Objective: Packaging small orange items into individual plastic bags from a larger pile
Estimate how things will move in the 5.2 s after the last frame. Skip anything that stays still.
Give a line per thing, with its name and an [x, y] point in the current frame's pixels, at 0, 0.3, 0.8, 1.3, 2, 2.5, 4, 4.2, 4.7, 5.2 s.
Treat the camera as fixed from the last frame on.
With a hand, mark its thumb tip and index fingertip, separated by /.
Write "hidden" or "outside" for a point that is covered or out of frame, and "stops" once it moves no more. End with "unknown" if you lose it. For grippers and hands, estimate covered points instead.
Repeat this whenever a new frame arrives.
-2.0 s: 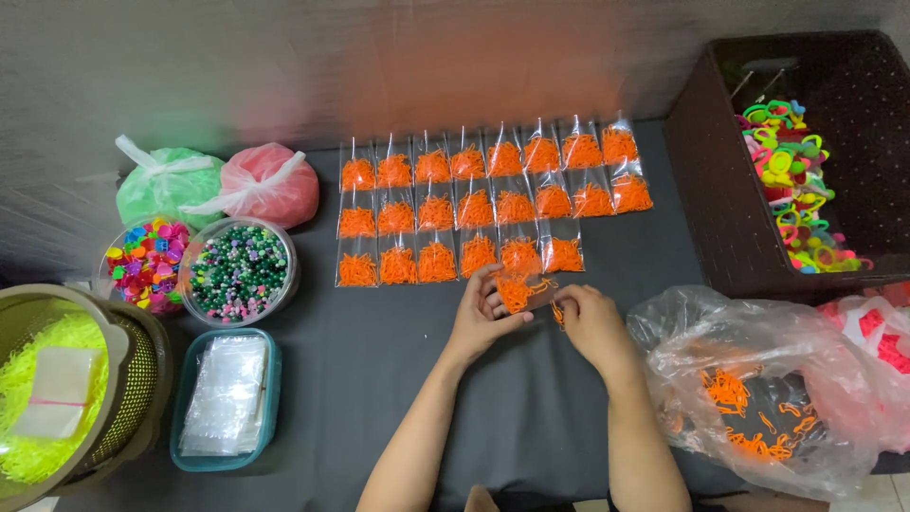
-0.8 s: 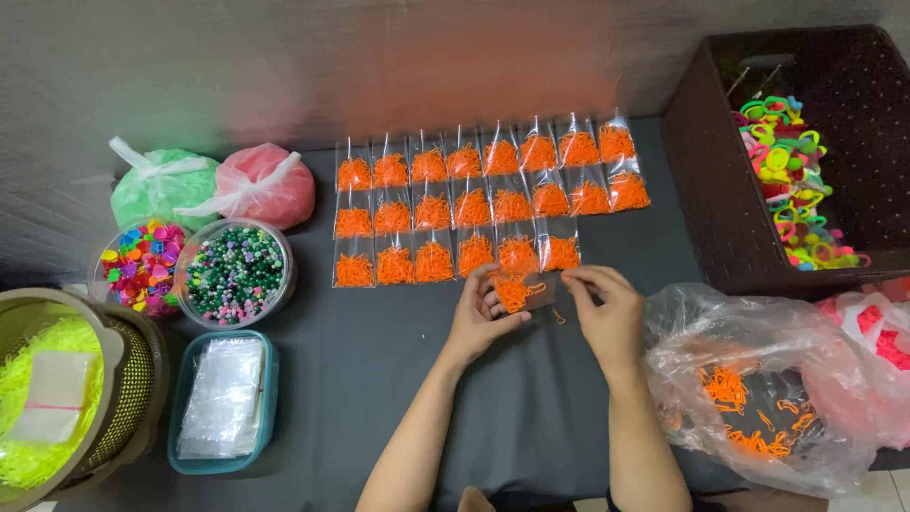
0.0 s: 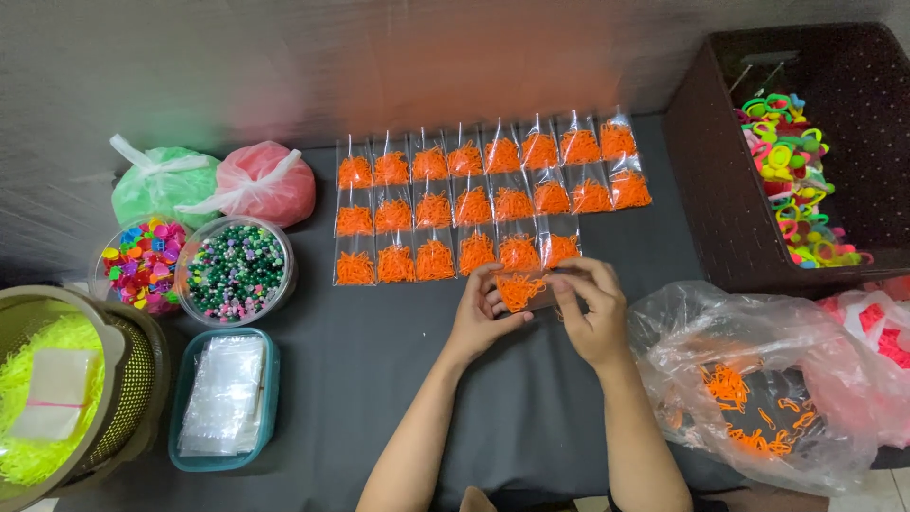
small bunch of orange rubber bands: [725, 384] [725, 384] [725, 384] [725, 384] [725, 384] [725, 384] [725, 384] [725, 384] [725, 380] [749, 371]
right hand: [557, 276]/[546, 276] [556, 285]/[533, 298] [572, 282]/[543, 297] [577, 279]/[546, 298] [554, 286]/[524, 303] [564, 285]/[535, 293] [553, 280]/[552, 273] [618, 333]/[610, 317] [723, 395]/[725, 363] [740, 375]/[755, 373]

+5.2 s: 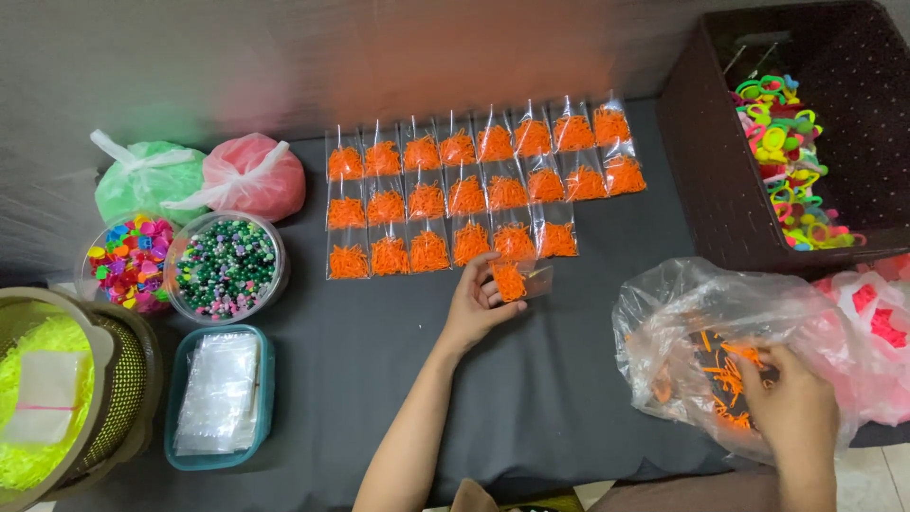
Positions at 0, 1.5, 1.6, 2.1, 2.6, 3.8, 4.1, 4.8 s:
small bunch of orange rubber bands: [744, 354] [539, 271] [534, 271] [526, 280] hidden hidden hidden hidden
right hand: [735, 359]/[750, 356] [539, 279]/[538, 264] [538, 283]/[535, 263] [534, 272]/[537, 262] [544, 265]/[531, 277] [549, 270]/[524, 275] [559, 268]/[526, 273] [556, 266]/[526, 277]

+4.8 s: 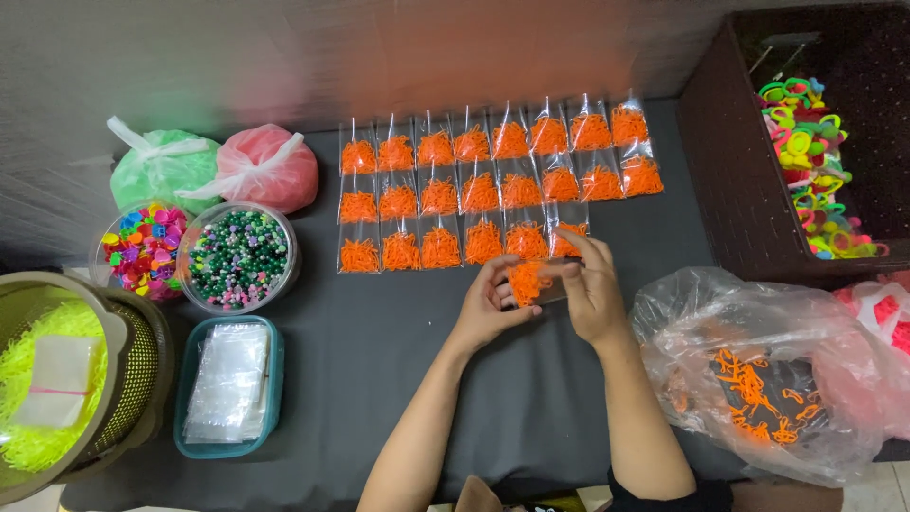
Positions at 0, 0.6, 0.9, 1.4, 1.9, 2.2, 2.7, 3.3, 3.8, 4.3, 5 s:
small bunch of orange rubber bands: hidden hidden hidden hidden [742, 377] [742, 377] [742, 377] [735, 370] [730, 360] [738, 387] [811, 366]
right hand: [569, 265]/[537, 275] [571, 263]/[535, 267] [571, 262]/[530, 265] [578, 260]/[543, 276] [568, 263]/[534, 270] [587, 257]/[557, 256] [757, 393]/[762, 373] [714, 367]/[733, 351] [702, 357]/[728, 386] [726, 399]/[725, 376] [800, 372]/[812, 357]

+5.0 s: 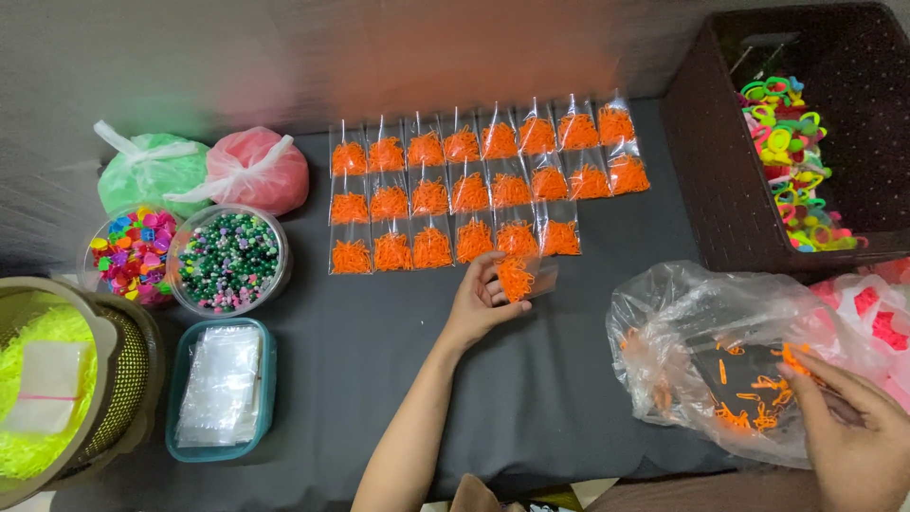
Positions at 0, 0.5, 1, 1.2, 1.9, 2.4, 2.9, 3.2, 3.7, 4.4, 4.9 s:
small clear bag of orange bands: [522, 277] [521, 278] [518, 277] [517, 277] [522, 279] [523, 279] [522, 279] [506, 266] [496, 260] [519, 283] [519, 285]
small bunch of orange rubber bands: [795, 357] [546, 248] [534, 262] [533, 264] [537, 277] [535, 276] hidden hidden hidden hidden hidden
left hand: [525, 306]/[507, 259] [529, 311]/[505, 257] [529, 307]/[503, 256] [529, 307]/[501, 255] [533, 310]/[506, 255] [531, 310]/[505, 257] [532, 314]/[506, 258] [520, 302]/[491, 250] [486, 272]/[474, 242] [504, 278]/[495, 254] [508, 278]/[498, 254]
right hand: [787, 364]/[798, 349] [555, 254]/[560, 245] [544, 265]/[541, 256] [540, 271]/[538, 260] [563, 267]/[540, 269] [543, 276]/[537, 269] [562, 276]/[539, 280] [561, 263]/[544, 255] [518, 281]/[517, 277] [549, 275]/[531, 290] [558, 280]/[528, 282]

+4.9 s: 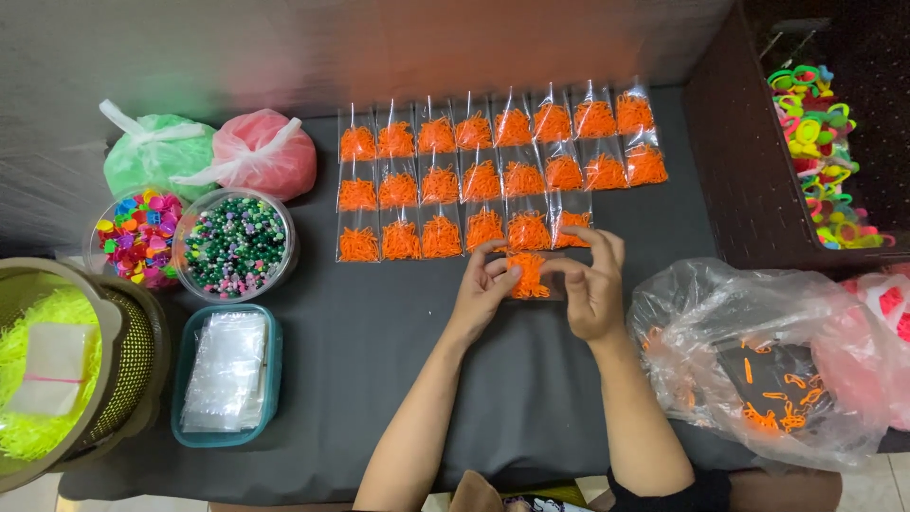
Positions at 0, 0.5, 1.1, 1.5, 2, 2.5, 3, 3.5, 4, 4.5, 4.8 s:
small clear bag of orange bands: [530, 276] [530, 275] [529, 275] [528, 273] [529, 273] [530, 272] [527, 275] [527, 274] [528, 274] [527, 271] [511, 260]
right hand: [573, 272]/[540, 273] [572, 271]/[535, 263] [577, 275]/[546, 295] [571, 276]/[538, 292] [568, 275]/[541, 295] [572, 275]/[536, 291] [561, 274]/[539, 287] [565, 271]/[534, 274] [566, 269]/[534, 266] [571, 266]/[537, 252] [529, 269]/[552, 234]

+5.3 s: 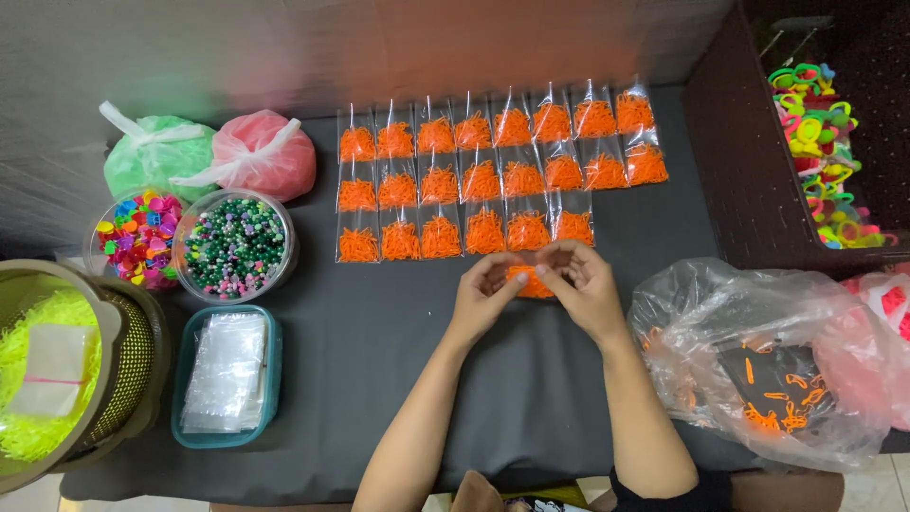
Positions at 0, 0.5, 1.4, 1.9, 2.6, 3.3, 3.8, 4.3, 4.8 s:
small clear bag of orange bands: [530, 279] [528, 292] [522, 293] [528, 285] [528, 285] [523, 275] [604, 218] [623, 223] [616, 223]
left hand: [534, 274]/[528, 258] [526, 276]/[520, 276] [518, 277]/[515, 275] [521, 285]/[524, 279] [524, 271]/[520, 262] [511, 263]/[512, 255] [507, 264]/[508, 240] [527, 273]/[527, 256] [526, 273]/[527, 258]
right hand: [530, 270]/[537, 252] [531, 277]/[532, 267] [526, 287]/[522, 268] [544, 281]/[529, 274] [534, 272]/[528, 268] [519, 288]/[519, 254] [604, 234]/[631, 210] [635, 238]/[651, 225] [634, 236]/[642, 223]

